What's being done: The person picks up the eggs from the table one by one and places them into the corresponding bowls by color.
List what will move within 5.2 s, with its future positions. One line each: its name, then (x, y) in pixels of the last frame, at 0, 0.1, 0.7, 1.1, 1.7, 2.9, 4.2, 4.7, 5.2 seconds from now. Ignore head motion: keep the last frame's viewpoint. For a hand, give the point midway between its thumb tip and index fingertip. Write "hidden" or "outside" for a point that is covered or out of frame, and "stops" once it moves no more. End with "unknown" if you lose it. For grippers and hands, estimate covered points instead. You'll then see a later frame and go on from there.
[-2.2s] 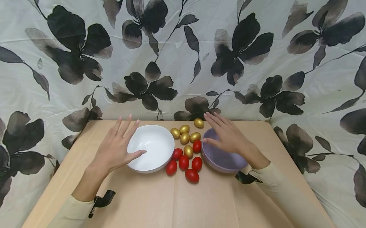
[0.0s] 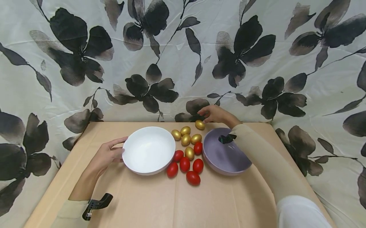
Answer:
right hand: (200, 118) (201, 118) (200, 118) (199, 119) (198, 121) (198, 125) stops

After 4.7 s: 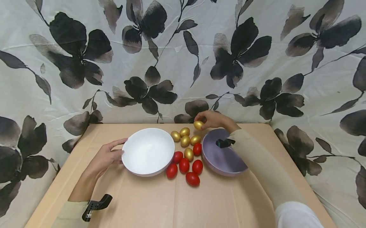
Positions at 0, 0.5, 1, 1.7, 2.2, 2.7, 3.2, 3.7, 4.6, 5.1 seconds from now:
gold egg: (199, 125) (199, 124) (200, 124) (198, 128) (195, 129) (188, 131) (184, 133) (180, 134) (171, 138) (167, 141)
right hand: (197, 126) (197, 125) (197, 125) (196, 128) (192, 131) (186, 132) (181, 135) (177, 137) (168, 141) (164, 143)

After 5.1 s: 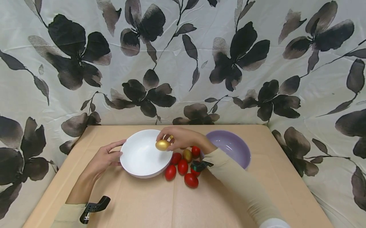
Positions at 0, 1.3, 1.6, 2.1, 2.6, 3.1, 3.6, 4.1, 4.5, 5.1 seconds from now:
gold egg: (162, 145) (154, 154) (152, 157) (139, 159) stops
right hand: (161, 147) (153, 156) (152, 159) (153, 156) (160, 147) (168, 138) (174, 132) (177, 131) (178, 133) (179, 134)

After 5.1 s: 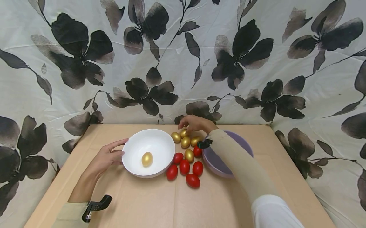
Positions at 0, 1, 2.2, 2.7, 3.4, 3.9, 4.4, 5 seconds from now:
gold egg: (185, 133) (184, 132) (186, 129) (187, 127) (186, 126) (184, 129) (180, 132) (174, 137)
right hand: (182, 132) (181, 134) (184, 129) (186, 127) (183, 128) (181, 131) (177, 135) (171, 140)

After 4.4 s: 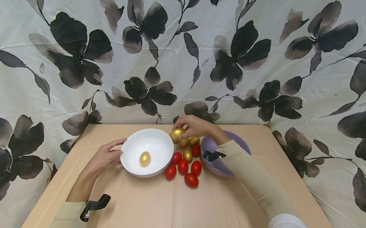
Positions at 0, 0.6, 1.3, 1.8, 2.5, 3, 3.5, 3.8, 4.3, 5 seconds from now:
gold egg: (178, 133) (171, 138) (168, 142) (166, 143) (164, 148) (162, 151) (161, 154) (161, 156) (161, 152) (161, 152)
right hand: (175, 135) (168, 141) (164, 146) (162, 147) (160, 150) (158, 154) (156, 157) (157, 158) (160, 150) (168, 140)

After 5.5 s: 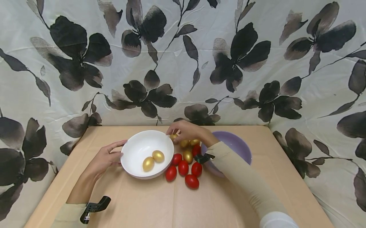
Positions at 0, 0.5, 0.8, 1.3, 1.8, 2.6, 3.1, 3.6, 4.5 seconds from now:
right hand: (169, 140) (170, 134) (171, 133) (172, 134) (172, 137) (172, 137) (171, 137) (173, 136) (175, 134)

